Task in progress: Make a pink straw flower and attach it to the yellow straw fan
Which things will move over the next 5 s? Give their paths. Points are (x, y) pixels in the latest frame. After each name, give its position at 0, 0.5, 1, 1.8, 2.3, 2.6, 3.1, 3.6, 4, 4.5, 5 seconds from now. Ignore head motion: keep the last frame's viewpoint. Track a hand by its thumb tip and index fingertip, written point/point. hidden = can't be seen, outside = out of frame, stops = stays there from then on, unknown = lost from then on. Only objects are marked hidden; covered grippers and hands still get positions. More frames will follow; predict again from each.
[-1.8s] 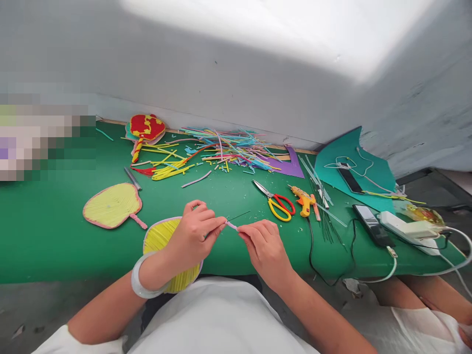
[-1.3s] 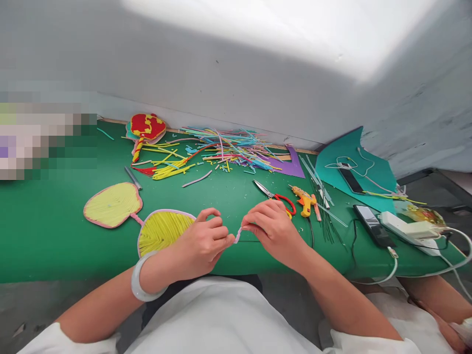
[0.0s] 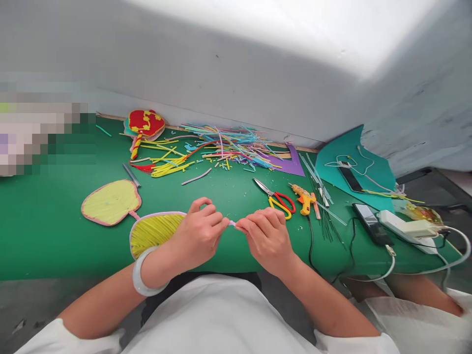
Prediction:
round blue and yellow fan with pink handle: (161, 239) (174, 251) (170, 243) (176, 250) (159, 231) (160, 223) (198, 182) (181, 187) (180, 185) (192, 184) (213, 183)
left hand: (221, 222)/(227, 229) (221, 219)/(224, 224) (228, 244)/(232, 256) (223, 215)/(228, 220) (220, 229)/(225, 233) (218, 244)/(223, 241) (222, 231)/(225, 220) (222, 213)/(222, 221) (222, 219)/(220, 224) (220, 229)/(220, 239) (220, 232)/(219, 245)
right hand: (241, 226)/(236, 229) (234, 218)/(233, 221) (236, 243)/(241, 249) (238, 215)/(234, 215) (236, 223)/(236, 228) (231, 236)/(235, 241) (246, 217)/(243, 224) (232, 231)/(228, 233) (228, 235)/(228, 241) (227, 252)/(227, 253) (222, 261)/(218, 270)

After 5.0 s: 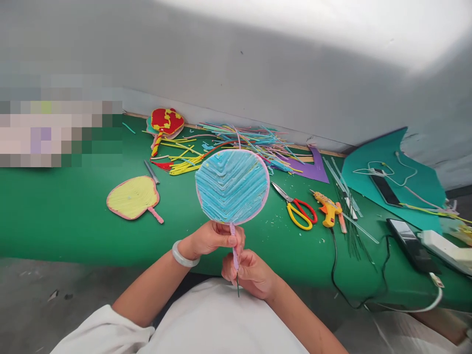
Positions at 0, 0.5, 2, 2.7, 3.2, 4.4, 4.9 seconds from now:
round blue and yellow fan with pink handle: (232, 187) (239, 181) (219, 160) (210, 165) (208, 167) (206, 168) (199, 170)
left hand: (240, 241)/(236, 254) (242, 223)/(242, 237) (235, 204)/(232, 203) (238, 208)/(235, 206) (226, 196)/(229, 195) (214, 190)/(221, 196) (222, 196)/(222, 193)
right hand: (239, 272)/(233, 279) (238, 249)/(235, 259) (262, 210)/(252, 215) (239, 220)/(235, 222) (234, 224)/(231, 225) (245, 217)/(237, 222) (245, 217)/(237, 223)

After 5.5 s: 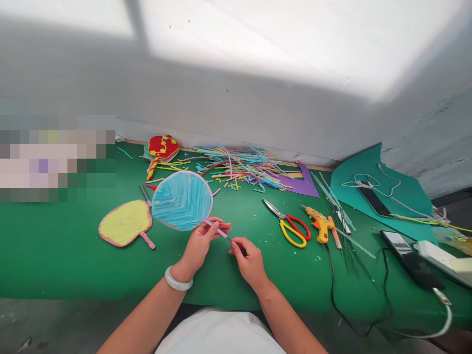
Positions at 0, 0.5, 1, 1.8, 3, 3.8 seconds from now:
round blue and yellow fan with pink handle: (182, 201) (177, 214) (166, 221) (158, 223) (188, 194) (191, 194)
short pink pipe cleaner: (207, 190) (207, 190) (207, 190) (201, 194) (240, 212) (237, 219)
left hand: (219, 222)/(221, 221) (216, 223)/(214, 226) (207, 220)/(210, 224) (201, 219)/(206, 222) (222, 207)/(221, 216) (223, 210)/(223, 218)
right hand: (233, 243)/(229, 244) (253, 222)/(249, 219) (271, 172)/(273, 168) (203, 197)/(204, 199) (244, 222)/(233, 221) (243, 222)/(231, 224)

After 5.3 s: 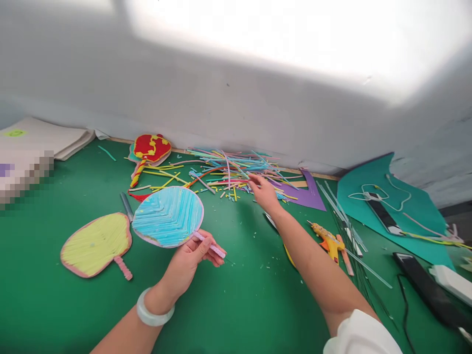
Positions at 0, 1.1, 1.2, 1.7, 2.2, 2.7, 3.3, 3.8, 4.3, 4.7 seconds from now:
round blue and yellow fan with pink handle: (168, 216) (165, 219) (165, 220) (168, 219) (179, 229) (183, 232) (173, 234) stops
long pink pipe cleaner: (257, 184) (293, 144) (279, 177) (262, 266) (269, 274) (269, 275) (264, 261) stops
left hand: (214, 237)/(213, 243) (212, 238)/(212, 245) (212, 239)/(212, 245) (215, 240)/(214, 246) (223, 240)/(221, 261) (225, 255)/(225, 260) (220, 246)/(225, 246) (221, 249)/(224, 249) (222, 248)/(220, 253) (222, 245)/(220, 251)
right hand: (250, 182)/(248, 177) (317, 157)/(311, 152) (301, 176)/(298, 174) (239, 251)/(227, 246) (233, 245)/(226, 239) (238, 253)/(233, 256) (238, 249)/(233, 249) (236, 250)/(231, 251) (235, 252)/(229, 253) (236, 252)/(232, 249)

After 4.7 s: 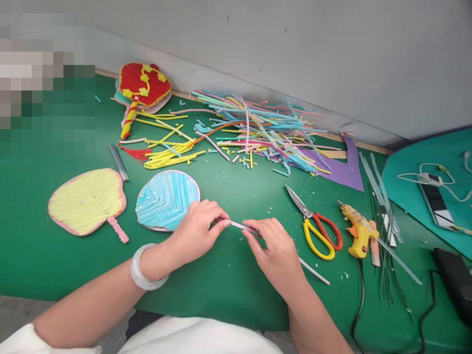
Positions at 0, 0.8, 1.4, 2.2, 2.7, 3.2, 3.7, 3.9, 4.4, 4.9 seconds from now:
long pink pipe cleaner: (279, 245) (275, 245) (274, 244) (275, 243) (274, 244) (275, 244) (280, 257) (280, 254) (268, 251) (267, 250)
left hand: (230, 220)/(227, 225) (229, 220)/(226, 227) (227, 218)/(225, 223) (228, 219)/(226, 224) (228, 218)/(225, 223) (229, 219)/(225, 225) (231, 232)/(228, 237) (231, 231)/(229, 235) (230, 223)/(228, 229) (230, 226)/(239, 219)
right hand: (247, 232)/(242, 227) (250, 231)/(244, 231) (252, 229)/(247, 230) (254, 228)/(248, 229) (254, 230)/(249, 231) (250, 231)/(244, 226) (248, 239)/(239, 243) (246, 235)/(237, 238) (240, 234)/(234, 232) (245, 228)/(239, 238)

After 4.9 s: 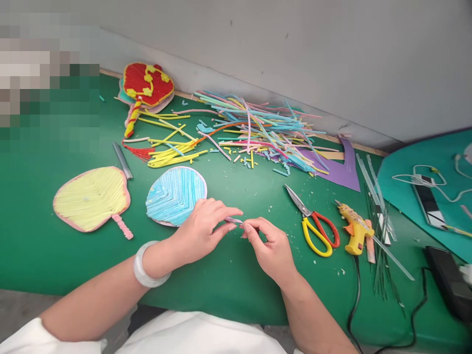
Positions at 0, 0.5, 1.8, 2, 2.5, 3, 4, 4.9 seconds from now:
round blue and yellow fan with pink handle: (176, 197) (175, 197) (159, 209) stops
long pink pipe cleaner: (268, 246) (269, 247) (257, 248) (258, 247) (258, 248) (285, 236) (270, 251) (271, 252)
left hand: (233, 222)/(241, 216) (232, 221)/(239, 224) (226, 218)/(232, 222) (226, 219)/(233, 222) (228, 224)/(238, 228) (228, 222)/(236, 212) (229, 230)/(233, 231) (228, 224)/(232, 225)
right hand: (247, 225)/(241, 234) (245, 227)/(240, 235) (236, 227)/(235, 221) (237, 226)/(237, 223) (241, 223)/(239, 219) (267, 215)/(265, 210) (236, 228)/(232, 224) (237, 225)/(231, 225)

